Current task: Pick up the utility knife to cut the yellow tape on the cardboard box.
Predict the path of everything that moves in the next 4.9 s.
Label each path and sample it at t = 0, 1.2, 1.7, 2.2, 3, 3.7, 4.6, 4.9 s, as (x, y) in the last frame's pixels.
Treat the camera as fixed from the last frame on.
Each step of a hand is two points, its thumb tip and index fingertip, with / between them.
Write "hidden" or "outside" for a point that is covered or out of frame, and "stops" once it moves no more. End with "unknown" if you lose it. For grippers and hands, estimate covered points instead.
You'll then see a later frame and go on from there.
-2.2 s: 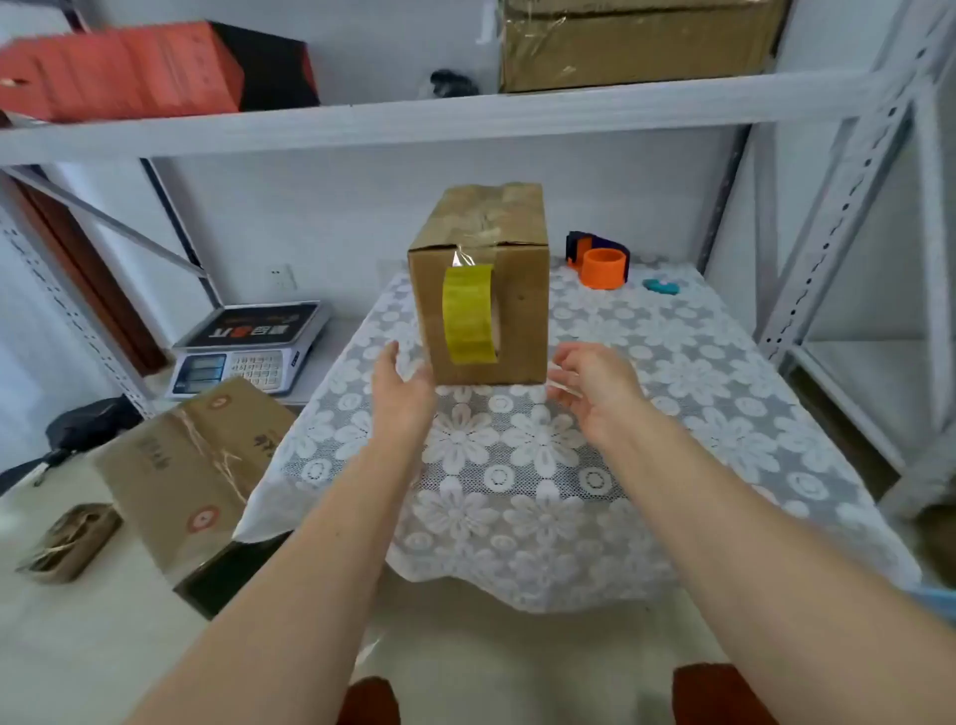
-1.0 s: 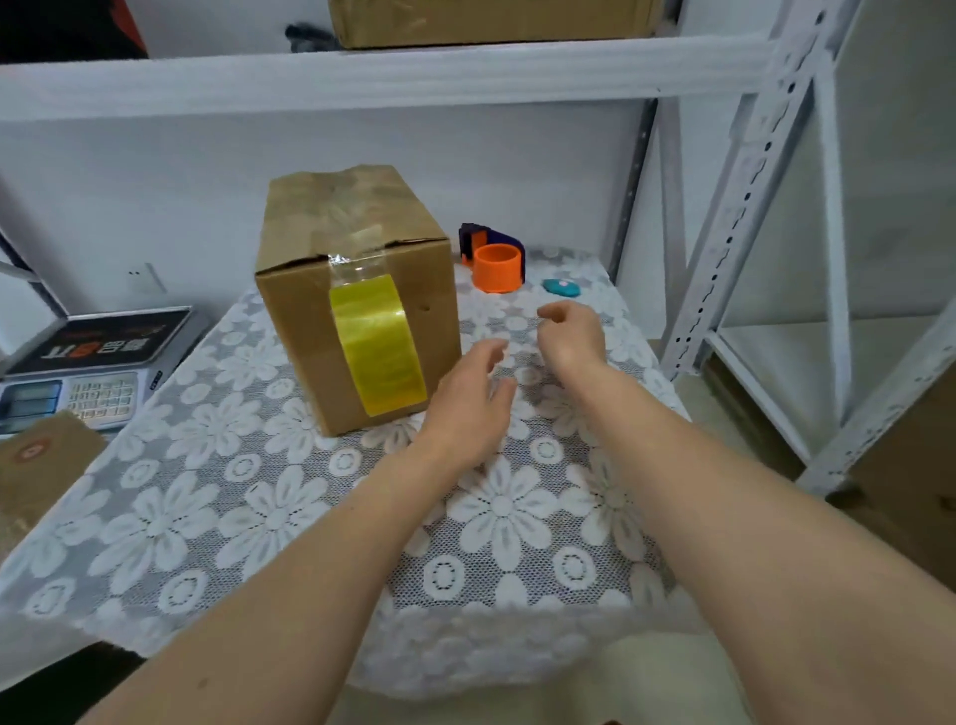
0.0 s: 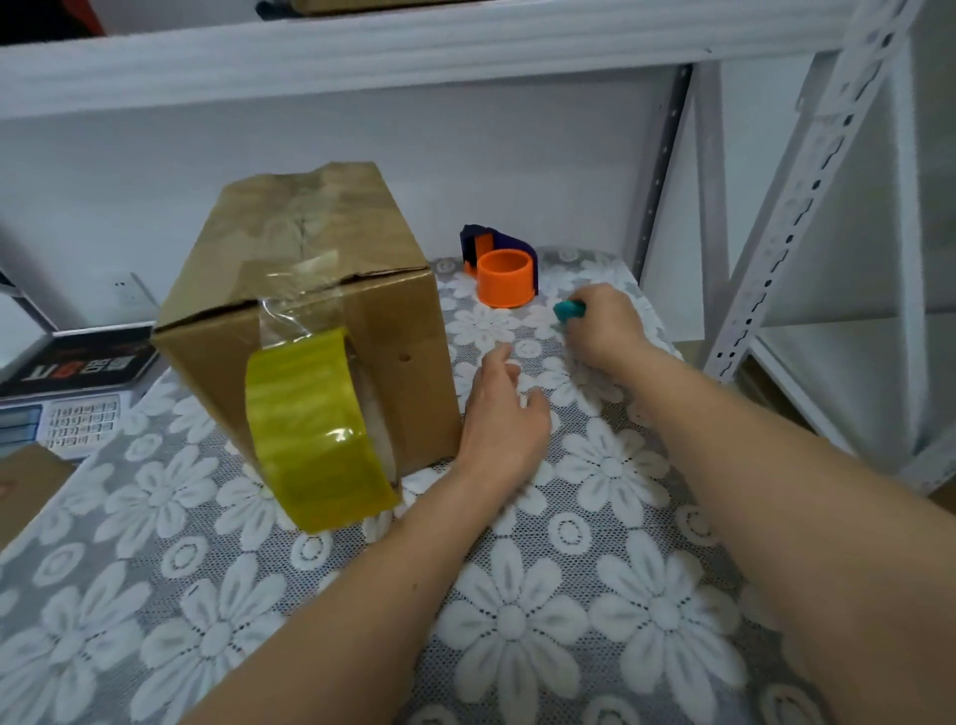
small teal utility knife: (569, 309) (454, 400) (399, 318) (317, 308) (285, 333) (259, 330) (245, 339) (243, 338)
left hand: (540, 387)/(508, 336) (224, 369)/(322, 387) (288, 361)/(324, 401) (256, 359)/(315, 366) (288, 372)/(273, 381) (268, 362)/(300, 377) (278, 388)/(268, 376) (277, 386)/(263, 377)
right hand: (576, 318)/(571, 306) (445, 395)/(427, 360) (404, 310)/(393, 288) (299, 298)/(317, 300) (273, 326)/(293, 307) (248, 315)/(274, 305) (237, 320)/(258, 308) (234, 319)/(259, 304)

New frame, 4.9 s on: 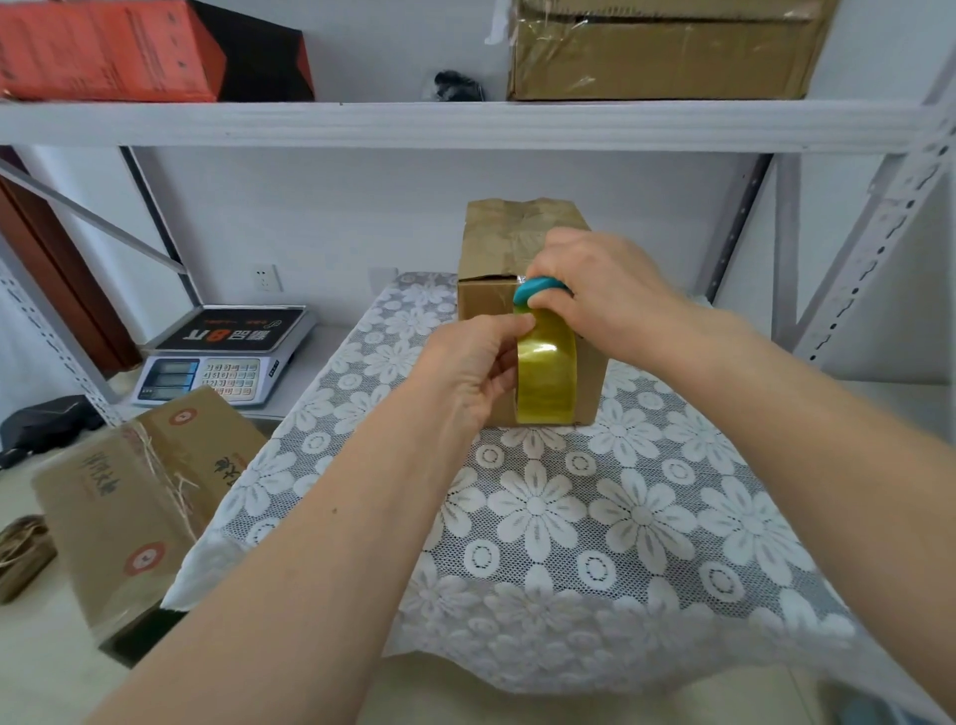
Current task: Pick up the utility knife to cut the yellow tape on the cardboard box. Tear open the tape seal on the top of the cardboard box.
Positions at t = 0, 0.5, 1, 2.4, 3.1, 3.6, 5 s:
yellow tape roll: (545, 366) (544, 366) (539, 361) (541, 369) (496, 434) (506, 432) (496, 450)
small teal utility knife: (542, 292) (549, 289) (559, 282) (596, 305) (603, 392) (576, 444) (576, 444)
left hand: (538, 325)/(529, 320) (539, 323)/(529, 319) (534, 319)/(524, 313) (540, 329)/(530, 325) (527, 467)/(521, 451) (560, 436)/(519, 440) (482, 331)/(511, 255)
right hand: (525, 283)/(525, 278) (532, 280)/(536, 279) (542, 277)/(535, 269) (577, 301)/(579, 295) (600, 385)/(586, 377) (576, 408)/(572, 404) (547, 280)/(545, 263)

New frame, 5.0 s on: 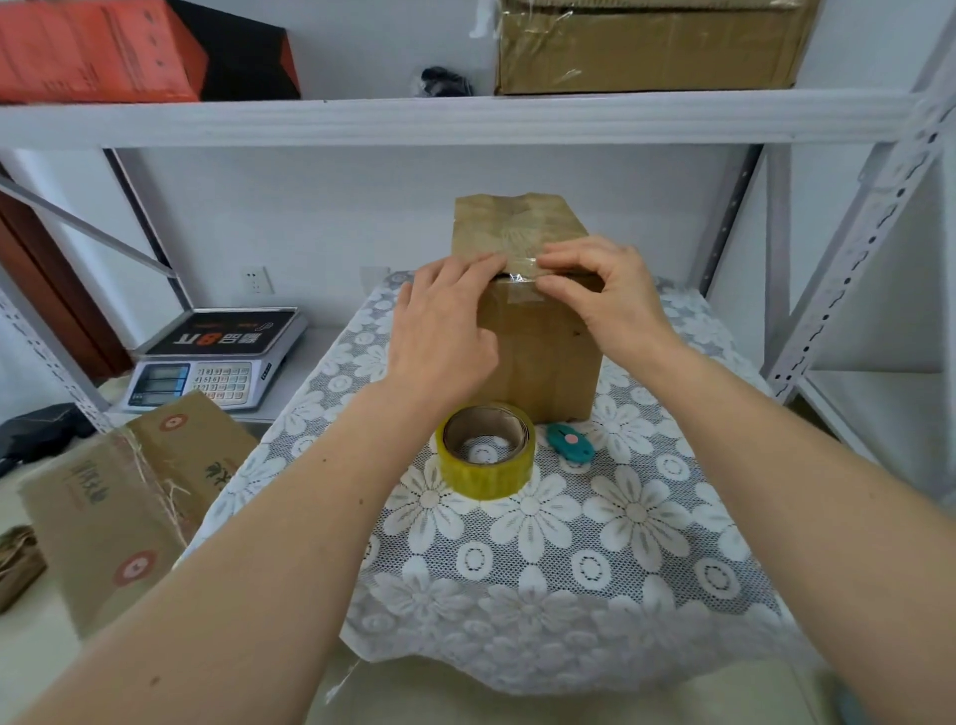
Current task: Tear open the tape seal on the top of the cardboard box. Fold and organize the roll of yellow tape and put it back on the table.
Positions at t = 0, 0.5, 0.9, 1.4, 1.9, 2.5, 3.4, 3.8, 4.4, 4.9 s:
yellow tape roll: (485, 450) (485, 450) (485, 450) (485, 450) (485, 450) (485, 450) (496, 451) (491, 448) (603, 452) (657, 405)
small teal utility knife: (569, 442) (569, 442) (569, 442) (569, 442) (569, 442) (569, 442) (565, 435) (576, 435) (670, 392) (692, 376)
left hand: (471, 329)/(498, 251) (471, 324)/(499, 253) (473, 323)/(501, 254) (476, 327)/(504, 253) (476, 326)/(503, 256) (475, 328)/(503, 253) (517, 444)/(499, 454) (528, 467)/(508, 455) (617, 473)/(612, 449) (656, 425)/(661, 416)
right hand: (536, 276)/(533, 259) (520, 276)/(533, 257) (497, 271)/(531, 262) (507, 292)/(538, 263) (533, 287)/(548, 255) (569, 290)/(568, 255) (557, 440)/(566, 415) (569, 442)/(577, 412) (655, 389)/(664, 388) (681, 382)/(697, 377)

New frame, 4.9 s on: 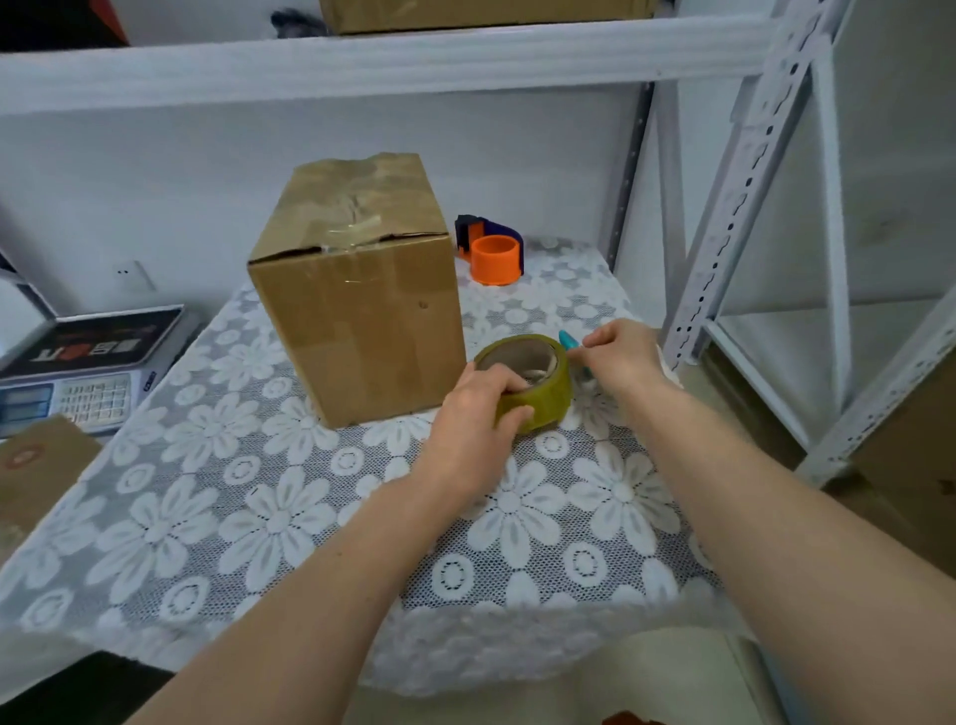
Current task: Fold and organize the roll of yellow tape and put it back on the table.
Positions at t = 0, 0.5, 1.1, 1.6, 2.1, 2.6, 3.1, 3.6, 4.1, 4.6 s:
yellow tape roll: (523, 383) (516, 330) (511, 334) (516, 322) (540, 351) (502, 407) (487, 391) (482, 401) (467, 407) (463, 391)
small teal utility knife: (571, 344) (568, 288) (534, 271) (542, 274) stops
taped brown cardboard box: (363, 288) (363, 288) (324, 278) (327, 290) stops
left hand: (528, 404)/(532, 393) (526, 354)/(527, 328) (493, 330)/(509, 311) (518, 340)/(520, 332) (535, 358)/(535, 352) (488, 385)/(497, 393) (486, 407)/(487, 374) (483, 399)/(495, 390) (466, 397)/(476, 398) (485, 428)/(462, 409)
right hand: (564, 350)/(579, 344) (569, 298)/(575, 292) (546, 264)/(549, 267) (538, 270)/(539, 269) (531, 318)/(514, 327) (495, 421)/(470, 394) (496, 369)/(474, 366) (491, 405)/(460, 379) (481, 404)/(447, 383) (498, 401)/(465, 373)

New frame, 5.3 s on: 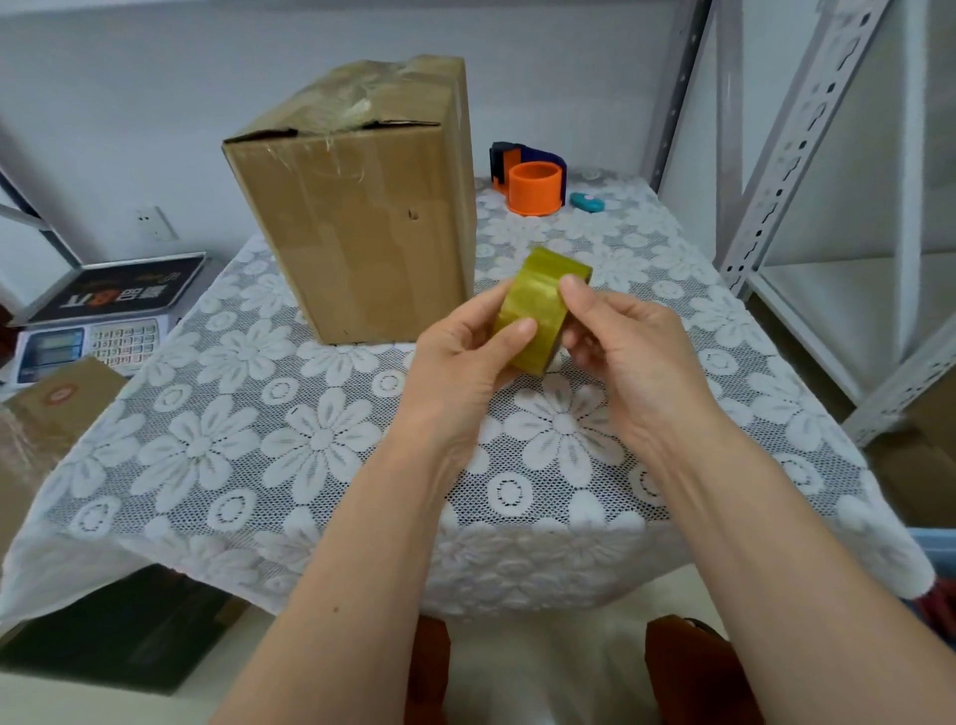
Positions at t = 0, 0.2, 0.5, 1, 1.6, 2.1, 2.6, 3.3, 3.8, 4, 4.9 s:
yellow tape roll: (539, 309) (543, 306) (546, 307) (538, 302) (539, 302) (540, 307) (510, 303) (509, 308) (514, 313) (510, 313) (509, 322)
left hand: (538, 325)/(533, 283) (564, 321)/(542, 275) (557, 329)/(551, 300) (543, 341)/(535, 312) (554, 325)/(537, 315) (548, 340)/(544, 311) (540, 344)/(521, 325) (543, 357)/(520, 341) (542, 355)/(528, 330) (542, 354)/(529, 334) (546, 362)/(529, 339)
right hand: (559, 280)/(554, 320) (549, 286)/(550, 325) (550, 289)/(558, 328) (537, 297)/(550, 335) (536, 297)/(548, 339) (550, 286)/(551, 326) (547, 325)/(545, 297) (548, 324)/(554, 329) (552, 322)/(559, 321) (546, 328)/(546, 299) (550, 325)/(547, 328)

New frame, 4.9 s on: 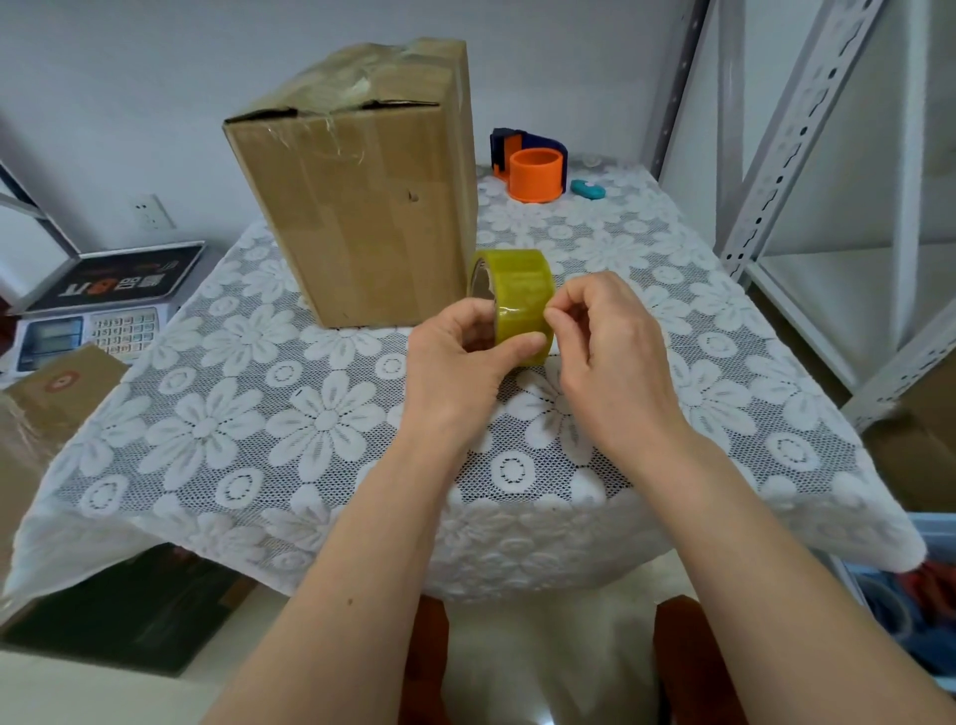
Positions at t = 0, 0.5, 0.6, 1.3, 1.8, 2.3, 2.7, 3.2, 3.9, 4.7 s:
yellow tape roll: (512, 303) (516, 304) (512, 304) (520, 308) (518, 309) (529, 313) (522, 311) (530, 314) stops
right hand: (552, 307)/(550, 310) (545, 304)/(557, 264) (548, 304)/(546, 282) (557, 304)/(555, 292) (556, 302)/(549, 307) (559, 309)/(553, 312) (543, 308)/(543, 260) (555, 299)/(556, 312) (544, 315)/(545, 322) (569, 301)/(563, 257)

